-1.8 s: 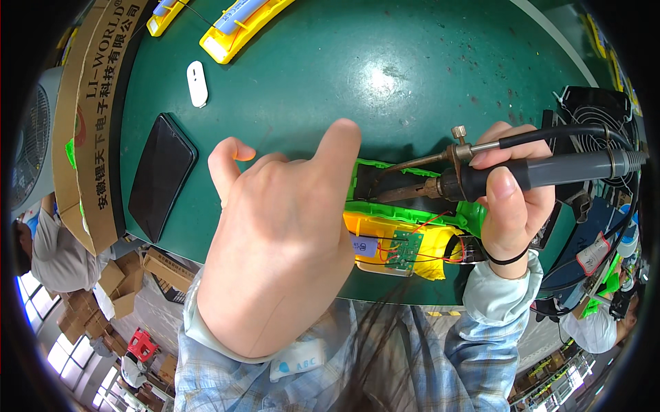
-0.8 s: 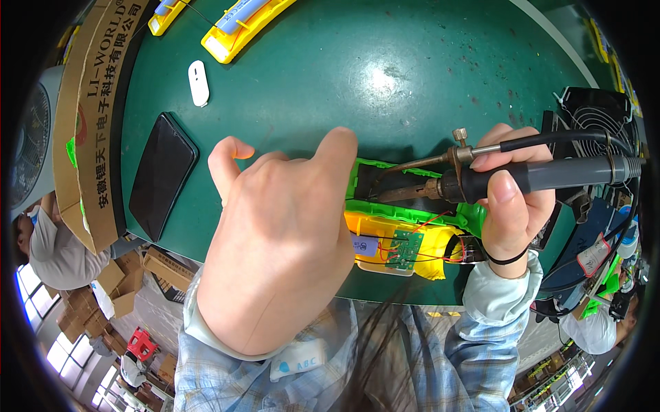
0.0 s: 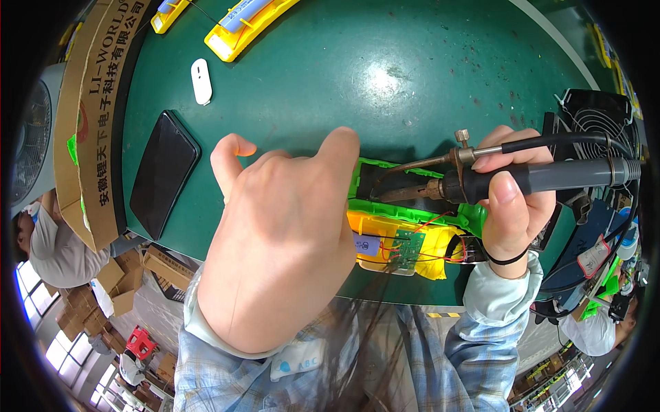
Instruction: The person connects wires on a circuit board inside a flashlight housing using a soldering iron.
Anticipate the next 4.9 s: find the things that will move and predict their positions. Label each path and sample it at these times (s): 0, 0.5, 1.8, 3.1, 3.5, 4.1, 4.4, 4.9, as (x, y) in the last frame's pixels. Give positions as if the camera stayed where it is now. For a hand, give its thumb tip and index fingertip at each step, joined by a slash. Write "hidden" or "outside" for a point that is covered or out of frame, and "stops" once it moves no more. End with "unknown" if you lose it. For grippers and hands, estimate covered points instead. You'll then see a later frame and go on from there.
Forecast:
soldering iron with gray handle: (505, 181) (518, 183) (496, 184) (502, 185) (503, 185) (503, 186) (522, 183) (574, 143)
green flashlight cover with solar panel: (412, 192) (414, 194) (399, 199) (399, 196) (400, 196) (402, 196) (407, 194) (420, 202)
left hand: (317, 203)/(338, 172) (319, 202)/(336, 171) (298, 154)/(307, 137) (314, 166)/(326, 148) unknown
right hand: (491, 184)/(486, 159) (512, 181)/(503, 158) (507, 187)/(494, 161) (511, 184)/(495, 163) (512, 183)/(497, 163) (516, 185)/(500, 165) (538, 185)/(517, 158) (570, 130)/(559, 119)

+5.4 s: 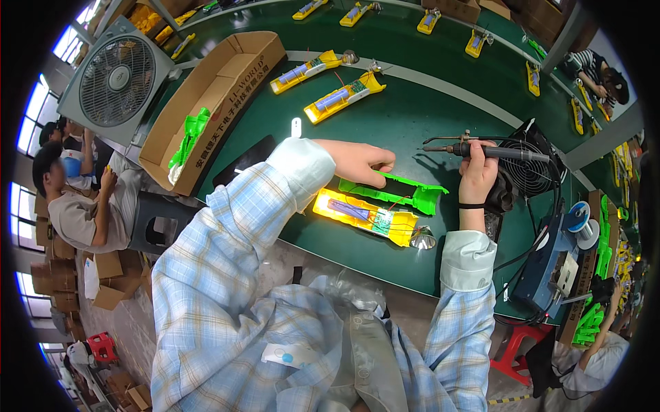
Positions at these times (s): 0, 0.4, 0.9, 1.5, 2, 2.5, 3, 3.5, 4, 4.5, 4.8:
soldering iron with gray handle: (485, 151) (483, 149) (482, 149) (483, 148) (483, 151) (481, 165) (483, 183) (477, 191) (480, 182) (481, 195) (470, 183)
green flashlight cover with solar panel: (394, 191) (388, 184) (395, 180) (405, 182) (395, 191) (422, 56) (480, 78) stops
yellow flashlight housing with lit LED: (367, 216) (367, 216) (370, 212) (375, 196) (400, 176) (423, 48) (459, 78) stops
yellow flashlight housing with battery: (475, 43) (475, 43) (475, 43) (475, 43) (475, 43) (475, 43) (475, 43) (485, 48) (406, 121) (393, 131) (393, 131)
left hand: (382, 186)/(377, 176) (395, 182)/(384, 172) (397, 189)/(391, 173) (381, 187)/(396, 169) (369, 202)/(390, 165) (405, 77)/(411, 55) (487, 66)/(470, 54) (492, 61)/(477, 55) (385, 136)/(373, 113) (466, 43)/(446, 31) (437, 37)/(423, 31)
right hand: (476, 143)/(472, 144) (474, 141)/(470, 142) (474, 140)/(469, 142) (474, 139)/(471, 141) (474, 143)/(471, 144) (467, 157)/(465, 159) (459, 171)/(460, 170) (453, 176)/(454, 175) (455, 173)/(455, 171) (455, 180)/(456, 176) (449, 166)/(448, 167)

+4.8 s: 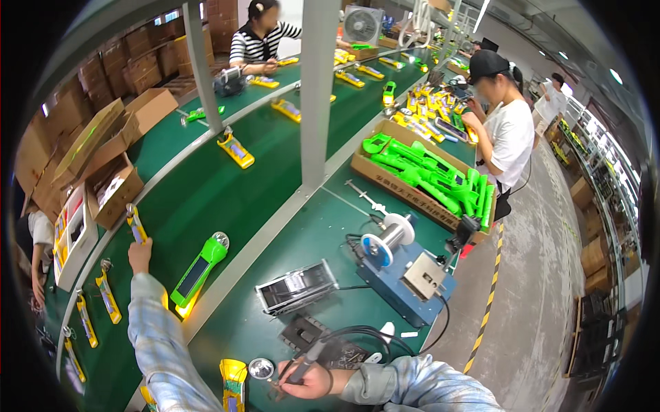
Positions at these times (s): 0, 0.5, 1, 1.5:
soldering iron with gray handle: (302, 367) (293, 356) (300, 362) (304, 366)
yellow flashlight housing with battery: (137, 229) (145, 313) (205, 374) (205, 374)
left hand: (148, 239)/(137, 246) (163, 363)/(144, 346) (186, 373)/(161, 347) (127, 296)/(116, 303)
right hand: (283, 385)/(283, 384) (277, 378)/(277, 377) (288, 375)/(289, 371) (292, 379)/(292, 370)

